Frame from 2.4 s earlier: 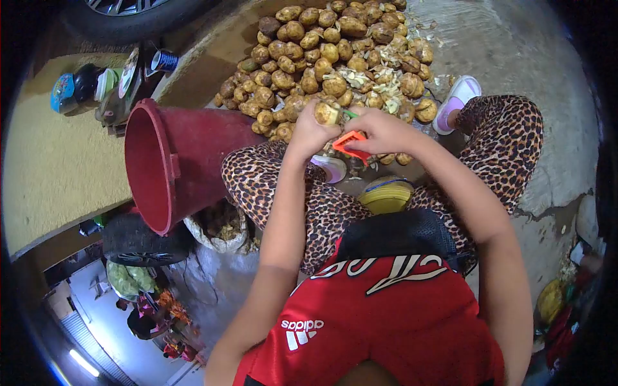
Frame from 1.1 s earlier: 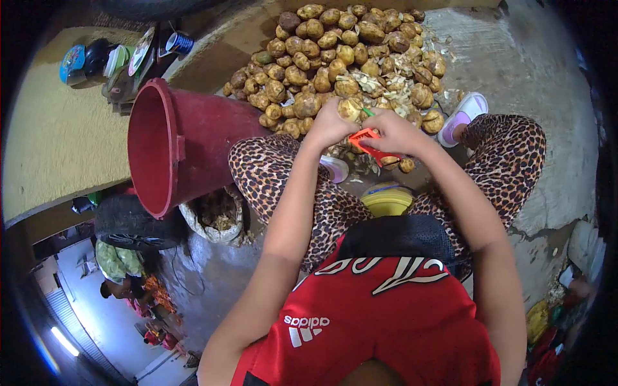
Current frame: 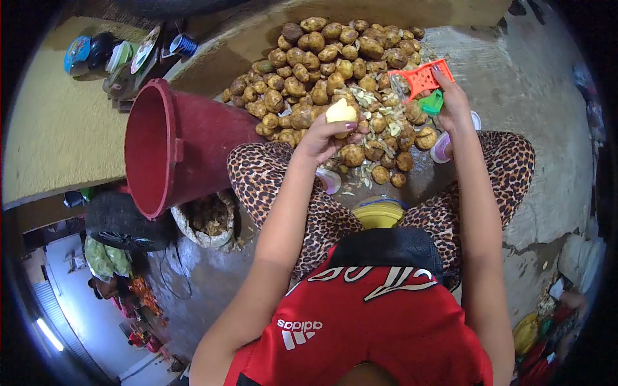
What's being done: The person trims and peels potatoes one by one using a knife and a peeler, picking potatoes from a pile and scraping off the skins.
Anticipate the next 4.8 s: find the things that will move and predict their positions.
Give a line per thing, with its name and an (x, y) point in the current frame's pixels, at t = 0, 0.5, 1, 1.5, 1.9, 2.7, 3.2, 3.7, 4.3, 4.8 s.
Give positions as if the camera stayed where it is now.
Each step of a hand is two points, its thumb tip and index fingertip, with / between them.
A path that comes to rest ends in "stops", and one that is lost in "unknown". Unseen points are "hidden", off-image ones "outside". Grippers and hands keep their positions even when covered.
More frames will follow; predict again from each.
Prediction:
small peeled potato: (342, 117) (356, 132) (349, 118) (351, 125) (352, 126) (350, 122) (356, 123) (358, 117) (345, 116) (348, 118)
orange peeler: (421, 78) (423, 73) (414, 79) (391, 85) (413, 79) (408, 75) (378, 102) (386, 95) (387, 92) (403, 78)
green-handled knife: (436, 97) (441, 88) (431, 91) (411, 94) (432, 87) (424, 92) (402, 102) (410, 99) (404, 99) (421, 91)
left hand: (350, 123)/(354, 109) (369, 157)/(368, 121) (344, 107)/(357, 106) (341, 108)/(361, 110) (342, 103)/(359, 103) (337, 102)/(351, 103) (346, 101)/(364, 104) (341, 97)/(352, 95) (328, 94)/(350, 98) (332, 99)/(343, 101)
right hand: (429, 69)/(423, 71) (428, 63)/(426, 61) (420, 68)/(422, 64) (395, 79)/(397, 70) (417, 69)/(418, 61) (411, 70)/(416, 65) (381, 92)/(384, 84) (392, 82)/(394, 78) (390, 79)/(391, 75) (410, 68)/(409, 64)

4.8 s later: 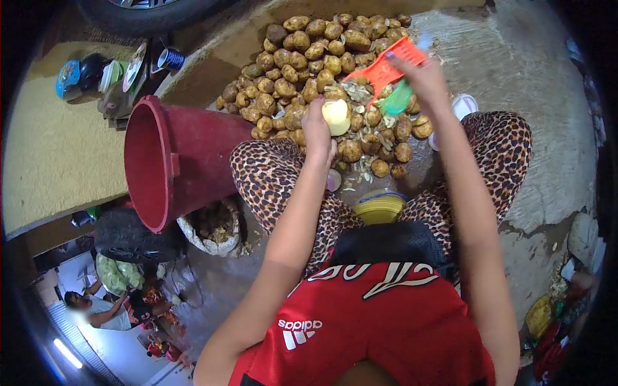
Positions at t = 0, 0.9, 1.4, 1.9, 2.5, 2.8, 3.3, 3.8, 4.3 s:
orange peeler: (386, 69) (358, 100) (368, 91) (394, 68) (355, 99) (401, 59) (398, 66) (367, 87) (365, 89)
green-handled knife: (406, 81) (380, 98) (389, 95) (410, 79) (379, 96) (421, 73) (418, 76) (391, 90) (389, 92)
left hand: (319, 99)/(330, 99) (319, 96)/(344, 98) (329, 94)/(342, 98) (332, 98)/(352, 107) (325, 94)/(348, 92) (336, 99)/(356, 105) (335, 95)/(356, 103) (321, 90)/(353, 88) (326, 89)/(352, 88)
right hand: (392, 59)/(391, 55) (360, 92)/(362, 79) (374, 74)/(377, 67) (392, 61)/(395, 56) (360, 90)/(361, 78) (408, 49)/(409, 42) (406, 54)/(408, 49) (373, 75)/(377, 70) (370, 78)/(373, 71)

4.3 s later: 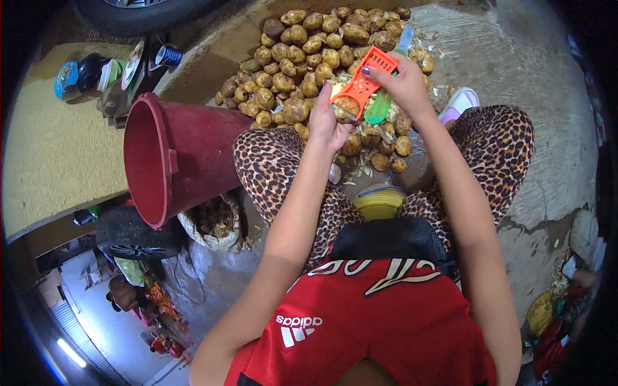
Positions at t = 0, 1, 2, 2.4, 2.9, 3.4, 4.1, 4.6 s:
small peeled potato: (344, 104) (344, 108) (338, 103) (335, 104) (334, 106) (330, 107) (334, 106) (338, 109)
orange peeler: (363, 83) (399, 58) (371, 76) (356, 89) (359, 87) (417, 46) (391, 58) (368, 79)
green-handled knife: (387, 85) (418, 71) (394, 83) (383, 90) (384, 91) (435, 65) (411, 74) (392, 84)
left hand: (323, 83)/(350, 81) (326, 86)/(350, 92) (315, 82)/(344, 82) (318, 82)/(337, 77) (319, 85)/(333, 85) (313, 85)/(333, 87) (309, 83)/(336, 86) (320, 82)/(337, 82)
right hand: (368, 71)/(371, 64) (406, 45)/(405, 45) (374, 62)/(377, 60) (361, 75)/(367, 71) (361, 78)/(365, 71) (427, 38)/(431, 35) (398, 50)/(399, 47) (373, 66)/(377, 55)

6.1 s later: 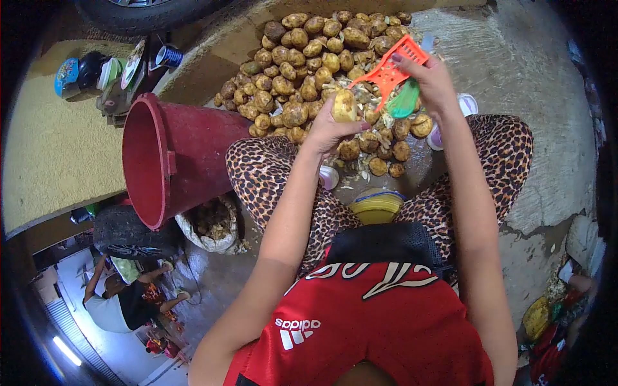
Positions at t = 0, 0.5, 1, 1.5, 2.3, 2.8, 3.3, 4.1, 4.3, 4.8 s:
small peeled potato: (344, 108) (358, 118) (354, 120) (353, 125) (343, 120) (350, 116) (352, 117) (356, 124) (357, 121) (352, 124)
orange peeler: (389, 72) (375, 91) (380, 82) (402, 67) (356, 99) (391, 68) (371, 88) (373, 94) (386, 81) (404, 66)
green-handled knife: (411, 82) (402, 94) (401, 88) (425, 78) (382, 96) (412, 79) (395, 92) (399, 94) (406, 90) (426, 77)
left hand: (365, 127)/(355, 96) (366, 140)/(368, 101) (363, 145)/(365, 106) (363, 147)/(367, 112) (334, 98)/(352, 97) (336, 93)/(361, 103) (360, 132)/(365, 105) (371, 142)/(367, 103) (364, 139)/(365, 106) (360, 144)/(362, 109)
right hand: (395, 60)/(393, 56) (382, 72)/(382, 68) (384, 66)/(385, 63) (407, 54)/(408, 53) (362, 86)/(365, 78) (401, 51)/(402, 48) (377, 71)/(376, 65) (373, 81)/(375, 73) (389, 69)/(392, 66) (411, 51)/(410, 48)

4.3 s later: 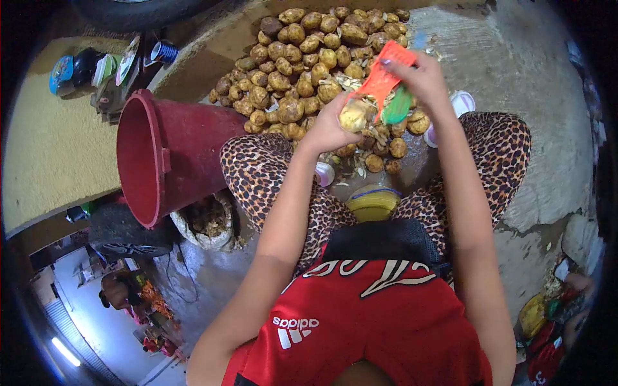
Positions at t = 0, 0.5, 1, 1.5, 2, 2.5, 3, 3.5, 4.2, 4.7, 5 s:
small peeled potato: (354, 117) (349, 120) (344, 113) (343, 116) (344, 107) (347, 113) (344, 112) (126, 153) hidden hidden hidden
orange peeler: (383, 77) (402, 62) (384, 69) (375, 76) (398, 64) (401, 61) (366, 87) (414, 60) (400, 73) (396, 89) (393, 95)
green-handled knife: (404, 87) (424, 73) (406, 82) (397, 86) (419, 76) (424, 71) (390, 87) (437, 57) (418, 68) (419, 83) (410, 79)
left hand: (361, 135)/(362, 102) (357, 140)/(360, 105) (361, 136)/(355, 102) (360, 139)/(355, 105) (361, 126)/(340, 92) (355, 133)/(348, 101) (354, 129)/(342, 99) (141, 149)/(113, 152) (177, 74)/(187, 66) (337, 97)/(339, 93) (335, 91)/(338, 84)
right hand: (387, 65)/(390, 62) (409, 47)/(408, 45) (392, 55)/(389, 50) (382, 60)/(381, 58) (406, 48)/(403, 46) (403, 49)/(405, 45) (374, 69)/(380, 64) (415, 51)/(426, 46) (399, 64)/(409, 59) (399, 77)/(405, 79) (394, 86)/(402, 85)

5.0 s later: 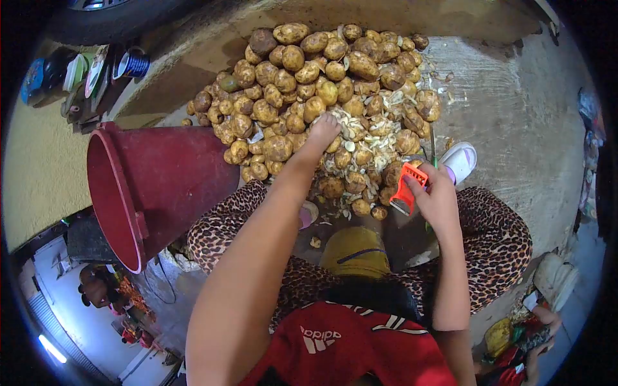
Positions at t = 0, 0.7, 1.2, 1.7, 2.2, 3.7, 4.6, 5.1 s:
orange peeler: (408, 188) (405, 200) (347, 300) (338, 298) (330, 291) (326, 281) (327, 270) (326, 266)
green-handled knife: (433, 172) (424, 220) (366, 273) (347, 275) (332, 268) (332, 257) (330, 246) (327, 244)
large unpeeled potato: (329, 124) (304, 182) (288, 270) (301, 271) (298, 261) (291, 246) (302, 252) (300, 253)
left hand: (330, 132)/(335, 123) (276, 185)/(309, 146) (243, 257)/(272, 225) (262, 252)/(314, 237) (268, 242)/(281, 223) (266, 236)/(264, 214) (275, 236)/(285, 217) (277, 236)/(295, 217)
right hand: (412, 179)/(420, 175) (424, 185)/(414, 181) (349, 303)/(355, 287) (342, 302)/(345, 295) (337, 294)/(340, 288) (337, 285)/(335, 279) (342, 272)/(336, 266) (342, 271)/(338, 264)

